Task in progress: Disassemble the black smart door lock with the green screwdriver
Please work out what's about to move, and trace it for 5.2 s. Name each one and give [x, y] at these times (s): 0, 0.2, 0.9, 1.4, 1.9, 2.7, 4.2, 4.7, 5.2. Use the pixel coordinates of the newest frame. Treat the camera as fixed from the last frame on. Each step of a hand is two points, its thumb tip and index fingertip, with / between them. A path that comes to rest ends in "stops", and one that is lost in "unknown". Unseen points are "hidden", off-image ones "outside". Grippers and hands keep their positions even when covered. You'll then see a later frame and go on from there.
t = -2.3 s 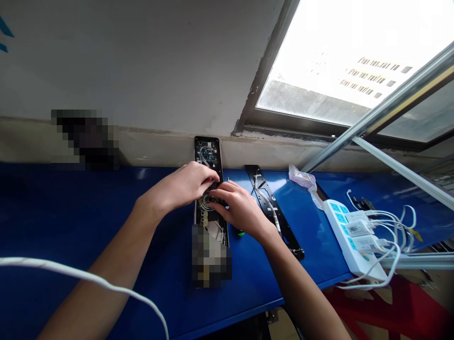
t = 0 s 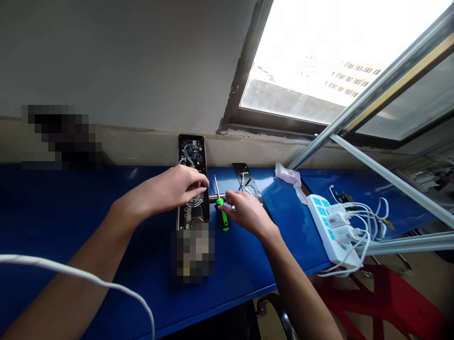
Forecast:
green and black screwdriver: [222, 210] [220, 205] [209, 184] [188, 180] [185, 183] [192, 184] [193, 186] [189, 184] [193, 185]
left hand: [207, 189]/[211, 189] [195, 191]/[198, 192] [177, 187]/[187, 181] [181, 218]/[189, 206] [182, 218]/[190, 208] [183, 219]/[190, 206] [183, 216]/[187, 199] stops
right hand: [222, 207]/[227, 206] [218, 210]/[220, 206] [202, 189]/[204, 169] [183, 185]/[180, 174] [167, 178]/[185, 176] [187, 187]/[173, 169] [195, 193]/[167, 173] [194, 196]/[169, 171] [194, 193]/[167, 163]

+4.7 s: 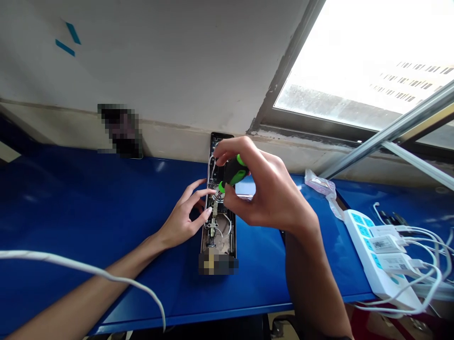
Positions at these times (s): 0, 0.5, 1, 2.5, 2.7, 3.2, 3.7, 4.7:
green and black screwdriver: [233, 174] [237, 175] [234, 177] [249, 169] [257, 169] [300, 190] [315, 195] [231, 181]
left hand: [210, 209]/[215, 193] [210, 209]/[215, 194] [210, 209]/[215, 194] [210, 208]/[214, 203] [211, 207]/[213, 207] [256, 211]/[255, 213] [259, 214]/[258, 220] [203, 205]/[211, 199]
right hand: [233, 188]/[215, 159] [233, 184]/[214, 151] [229, 185]/[216, 162] [248, 176]/[236, 156] [255, 175]/[245, 155] [295, 195]/[286, 178] [308, 198]/[300, 182] [226, 189]/[212, 170]

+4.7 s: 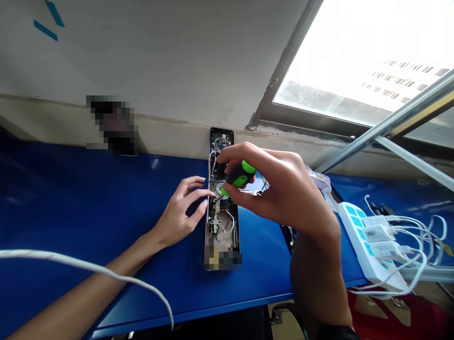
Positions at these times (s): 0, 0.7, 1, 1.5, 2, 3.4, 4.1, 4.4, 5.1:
green and black screwdriver: [238, 177] [225, 185] [225, 183] [225, 186] [229, 180] [230, 178] [229, 182] [228, 182] [246, 172]
right hand: [233, 186]/[218, 166] [220, 192]/[204, 172] [224, 189]/[198, 166] [217, 185]/[208, 175] [221, 180]/[208, 174] [229, 181]/[206, 168] [222, 187]/[205, 175] [224, 188]/[205, 171] [244, 187]/[232, 162]

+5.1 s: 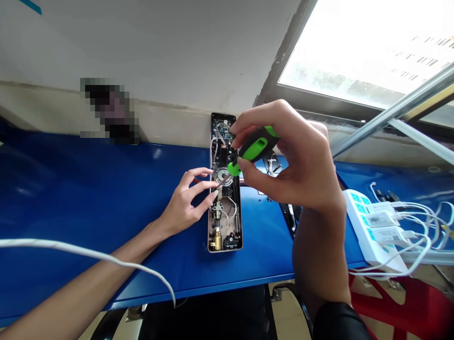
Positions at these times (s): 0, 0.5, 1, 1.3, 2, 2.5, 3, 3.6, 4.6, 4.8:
green and black screwdriver: [249, 151] [299, 163] [333, 174] [340, 172] [307, 160] [271, 162] [269, 164] [269, 169] stops
left hand: [214, 193]/[218, 188] [229, 204]/[235, 202] [261, 194]/[258, 203] [257, 195]/[262, 202] [226, 190]/[239, 183] [223, 196]/[233, 185] [223, 194]/[230, 178] stops
right hand: [247, 168]/[234, 140] [295, 172]/[286, 155] [327, 180]/[321, 164] [333, 179]/[329, 162] [300, 175]/[295, 164] [268, 169]/[261, 163] [255, 159]/[267, 167] [253, 168]/[253, 157] [253, 170]/[248, 167] [262, 172]/[242, 144]

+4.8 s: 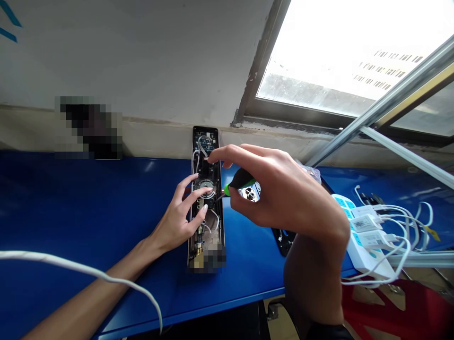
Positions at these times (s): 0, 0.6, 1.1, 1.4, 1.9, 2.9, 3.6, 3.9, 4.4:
green and black screwdriver: [238, 182] [240, 178] [241, 181] [242, 178] [243, 179] [251, 172] [283, 175] [302, 178] [324, 181]
left hand: [205, 206]/[210, 189] [205, 206]/[211, 190] [205, 206]/[211, 190] [205, 206]/[211, 190] [204, 206]/[211, 190] [204, 206]/[210, 192] [212, 211]/[219, 210] [251, 209]/[250, 214] [250, 211]/[253, 214]
right hand: [231, 187]/[210, 159] [224, 179]/[216, 163] [233, 181]/[211, 161] [226, 178]/[219, 168] [235, 180]/[216, 162] [253, 177]/[235, 163] [282, 181]/[267, 163] [295, 181]/[282, 164] [316, 183]/[307, 170]

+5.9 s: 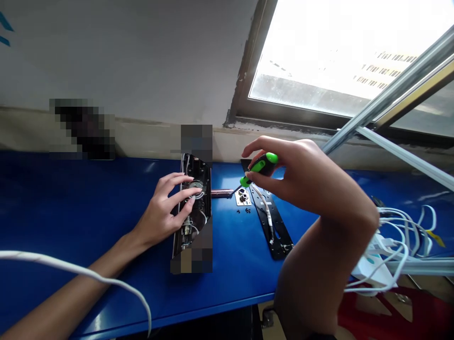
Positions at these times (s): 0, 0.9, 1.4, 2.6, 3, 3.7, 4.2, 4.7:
green and black screwdriver: [256, 172] [213, 210] [208, 228] stops
open black smart door lock body: [194, 196] [195, 196] [195, 208] [191, 220] [192, 222] [191, 224] [186, 221] [183, 222]
left hand: [191, 198]/[201, 191] [185, 195]/[181, 173] [186, 191]/[180, 171] [177, 191]/[176, 168] [174, 176]/[176, 159] [175, 174]/[176, 156] [172, 184]/[175, 194] [166, 181]/[164, 198]
right hand: [254, 174]/[244, 161] [219, 209]/[218, 202] [217, 211]/[218, 208] [211, 188]/[212, 189] [182, 170]/[179, 166] [180, 166]/[178, 174] [181, 159]/[179, 165] [175, 164]/[169, 162]

